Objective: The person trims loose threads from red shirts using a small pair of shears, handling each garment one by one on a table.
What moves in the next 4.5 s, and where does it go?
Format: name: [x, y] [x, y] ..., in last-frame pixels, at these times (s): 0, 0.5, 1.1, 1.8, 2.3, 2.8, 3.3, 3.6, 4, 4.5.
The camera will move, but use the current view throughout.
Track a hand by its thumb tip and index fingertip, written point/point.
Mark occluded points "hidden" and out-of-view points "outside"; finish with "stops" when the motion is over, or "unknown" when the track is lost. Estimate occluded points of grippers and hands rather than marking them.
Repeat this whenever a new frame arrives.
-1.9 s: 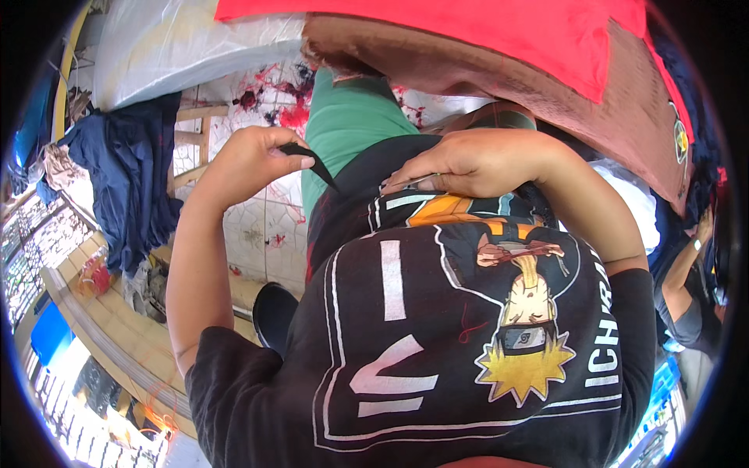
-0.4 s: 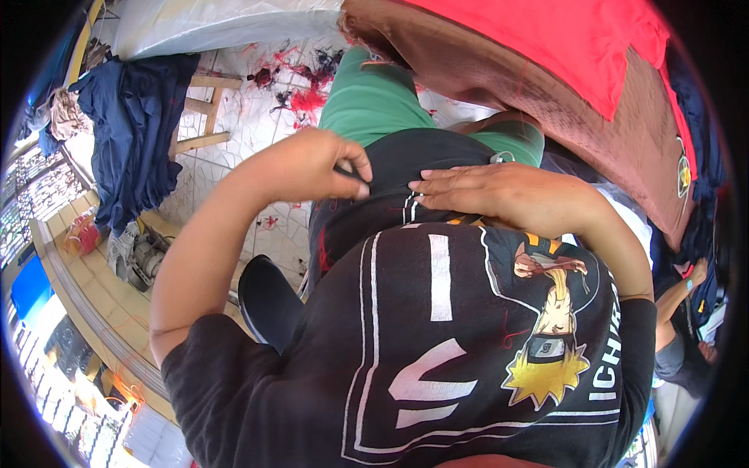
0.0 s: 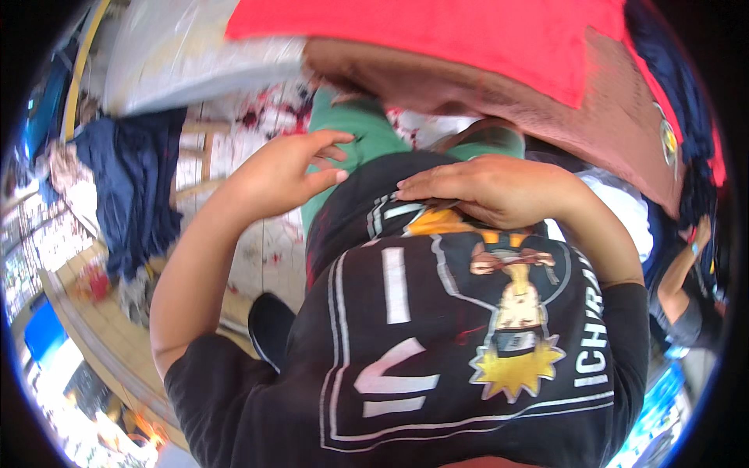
red shirt: [451, 29] [451, 29] outside outside outside outside outside outside outside outside
small thread shears: hidden [607, 96] [597, 77] [585, 90] [576, 74] [541, 93] [565, 78] [515, 50] [511, 54] [506, 59]
left hand: [346, 172]/[354, 140] outside [508, 93]/[517, 74] [487, 48]/[487, 45] outside [480, 69]/[494, 57] [439, 64]/[437, 53] [484, 56]/[481, 35] [475, 49]/[474, 39] [477, 33]/[469, 29]
right hand: [463, 205]/[409, 190] [595, 91]/[588, 86] [577, 72]/[579, 80] [567, 79]/[575, 69] [545, 65]/[549, 45] [537, 99]/[535, 80] [555, 83]/[555, 63] [513, 55]/[511, 36] unknown

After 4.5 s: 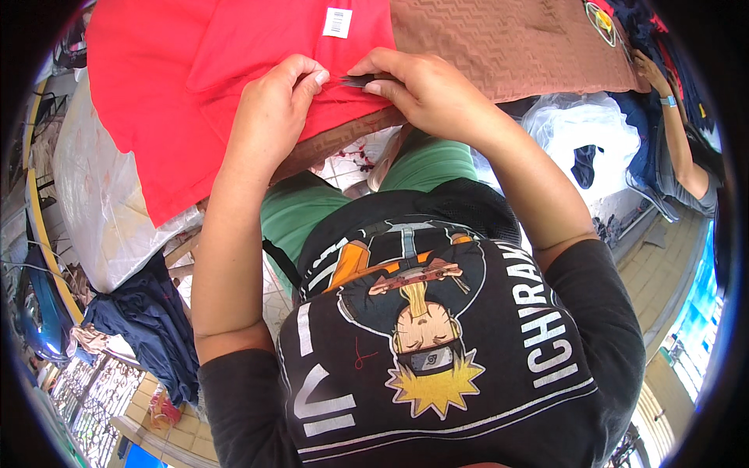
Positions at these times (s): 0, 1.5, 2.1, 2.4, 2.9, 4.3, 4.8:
small thread shears: [367, 81] [349, 63] [351, 65] [350, 73] [343, 75] [361, 44] [376, 54]
left hand: [322, 75]/[316, 73] [321, 88]/[313, 68] [309, 72]/[302, 69] [303, 68]/[300, 65] [301, 79]/[296, 74] [332, 135]/[334, 125] [308, 149]/[284, 144]
right hand: [374, 87]/[359, 72] [342, 74]/[335, 55] [347, 74]/[338, 61] [348, 80]/[336, 67] [339, 83]/[331, 71] [361, 58]/[349, 40] [380, 64]/[366, 44]

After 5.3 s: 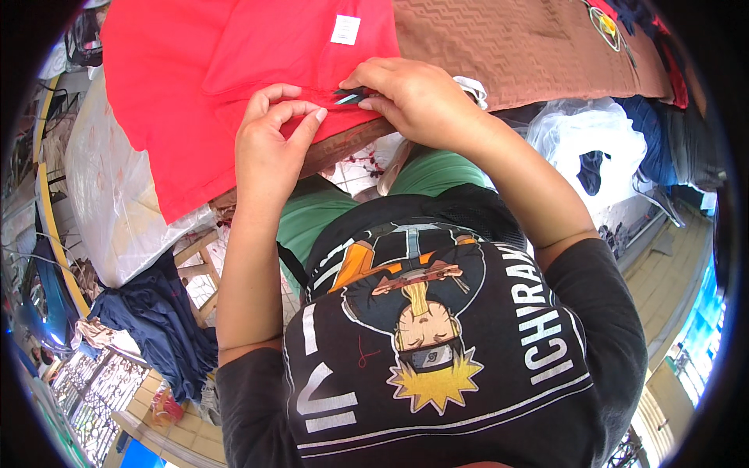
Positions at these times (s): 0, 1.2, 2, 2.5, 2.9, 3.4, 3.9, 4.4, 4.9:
red shirt: [240, 64] [246, 53] [249, 48] [250, 46] [246, 47] [239, 57] [235, 61] [235, 64] [240, 53]
small thread shears: [356, 95] [427, 69] [413, 81] [416, 58] [408, 32] [365, 55] [351, 49] [351, 54] [363, 40]
left hand: [321, 114]/[313, 109] [381, 112]/[371, 104] [300, 94]/[310, 75] [303, 59]/[295, 48] [330, 69]/[323, 61] [325, 49]/[320, 44] [324, 74]/[312, 66] [306, 52]/[305, 55] [283, 109]/[272, 112]
right hand: [367, 100]/[353, 84] [412, 77]/[416, 67] [403, 93]/[394, 69] [399, 64]/[403, 52] [387, 44]/[390, 22] [361, 62]/[357, 49] [348, 57]/[341, 44] [345, 62]/[340, 50] [361, 47]/[348, 34]

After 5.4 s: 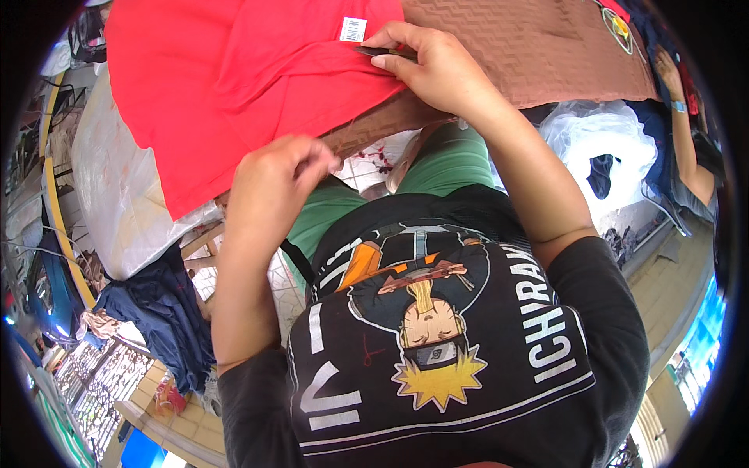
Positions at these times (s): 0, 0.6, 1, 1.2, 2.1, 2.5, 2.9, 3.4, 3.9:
red shirt: [248, 68] [246, 59] [248, 53] [248, 53] [238, 50] [238, 51] [241, 54] [253, 48] [253, 48]
small thread shears: [384, 53] [405, 39] [419, 43] [391, 32] [369, 49] [344, 54] [405, 22] [414, 29] [458, 77]
left hand: [330, 174]/[322, 164] [365, 109]/[346, 102] [308, 230]/[309, 218] [324, 132]/[327, 115] [319, 49]/[317, 48] [324, 56]/[321, 55] [351, 128]/[337, 121] [312, 227]/[300, 211] [310, 200]/[304, 193]
right hand: [377, 61]/[372, 46] [395, 50]/[387, 28] [410, 51]/[403, 30] [385, 43]/[376, 24] [364, 57]/[359, 46] [349, 59]/[344, 47] [403, 32]/[396, 10] [397, 39]/[400, 20] [451, 80]/[451, 62]

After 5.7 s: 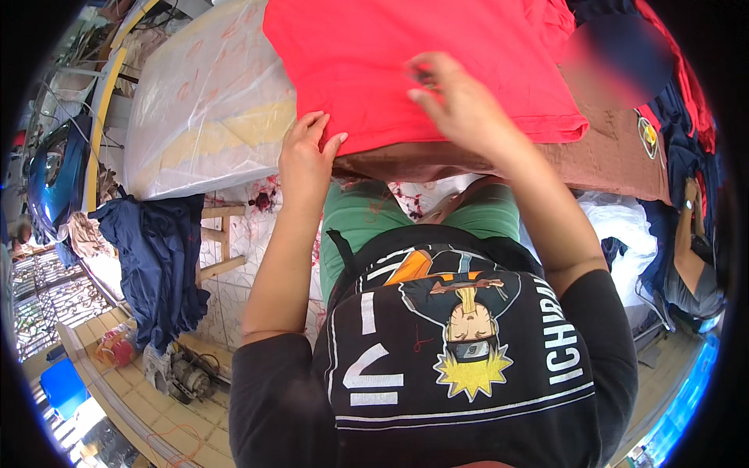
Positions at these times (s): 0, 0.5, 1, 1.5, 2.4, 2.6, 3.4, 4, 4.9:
red shirt: [421, 58] [409, 65] [406, 64] [411, 68] [441, 63] [431, 68] [432, 75] [429, 76] [443, 47]
small thread shears: [426, 78] [364, 119] [352, 114] [392, 138] [442, 117] [433, 121] [407, 131] [396, 135] [546, 48]
left hand: [341, 135]/[323, 114] [324, 124]/[320, 125] [321, 122]/[320, 121] [336, 170]/[335, 136] [381, 128]/[386, 108] [379, 135]/[381, 120] [378, 139]/[373, 130] [374, 130]/[367, 130] [268, 64]/[277, 64]
right hand: [413, 91]/[418, 67] [365, 124]/[355, 111] [359, 119]/[347, 106] [398, 142]/[390, 129] [437, 121]/[426, 106] [432, 125]/[423, 111] [403, 137]/[400, 126] [397, 142]/[391, 130] [540, 56]/[540, 40]

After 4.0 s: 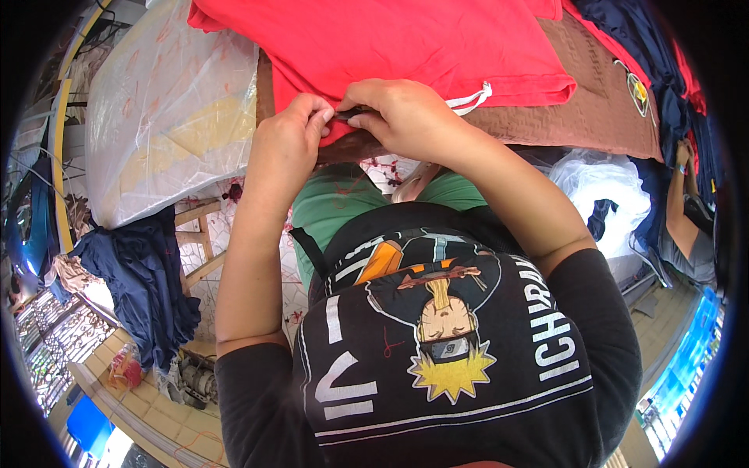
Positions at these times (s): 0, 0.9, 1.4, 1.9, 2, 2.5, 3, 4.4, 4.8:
red shirt: [384, 42] [392, 7] [382, 5] [378, 2] [377, 3] [378, 20] [379, 28] [376, 25] outside
small thread shears: [355, 113] [528, 1] [474, 29] outside outside [374, 34] [377, 35] [335, 42] [486, 4]
left hand: [328, 113]/[320, 112] [191, 67]/[204, 63] [204, 63]/[222, 51] [254, 63]/[255, 61] [247, 66]/[243, 57] [321, 76]/[323, 61] [245, 102]/[256, 106] [246, 190]/[242, 190] [229, 60]/[216, 55]
right hand: [356, 122]/[348, 109] [521, 10]/outside [441, 30]/[441, 29] outside outside [362, 39]/[361, 30] [362, 41]/[362, 30] [334, 49]/[329, 33] [469, 2]/outside

